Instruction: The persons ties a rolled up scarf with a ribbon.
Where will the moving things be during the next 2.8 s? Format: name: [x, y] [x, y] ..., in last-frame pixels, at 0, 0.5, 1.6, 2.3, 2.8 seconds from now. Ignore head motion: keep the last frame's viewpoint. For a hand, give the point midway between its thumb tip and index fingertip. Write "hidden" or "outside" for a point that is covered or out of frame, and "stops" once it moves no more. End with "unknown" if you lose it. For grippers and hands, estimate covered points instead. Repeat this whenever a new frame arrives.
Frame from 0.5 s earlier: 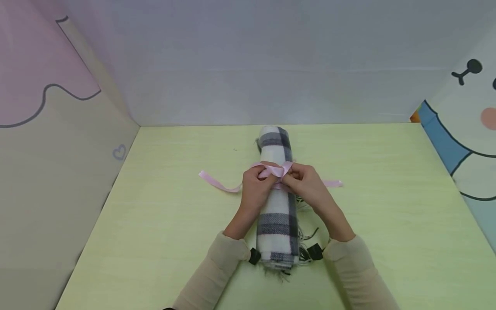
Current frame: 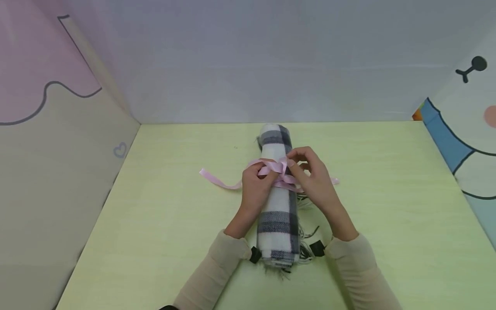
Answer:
left hand: [278, 167] [281, 169] [272, 161] [264, 160] [265, 156]
right hand: [286, 160] [285, 166] [347, 141] [338, 150] [333, 155]

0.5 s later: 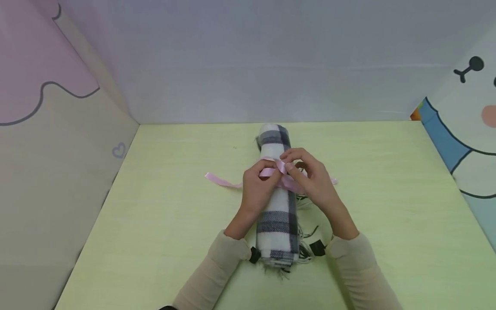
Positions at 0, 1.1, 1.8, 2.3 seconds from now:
left hand: [280, 169] [271, 161] [264, 160] [264, 156]
right hand: [284, 166] [346, 141] [336, 150] [332, 155]

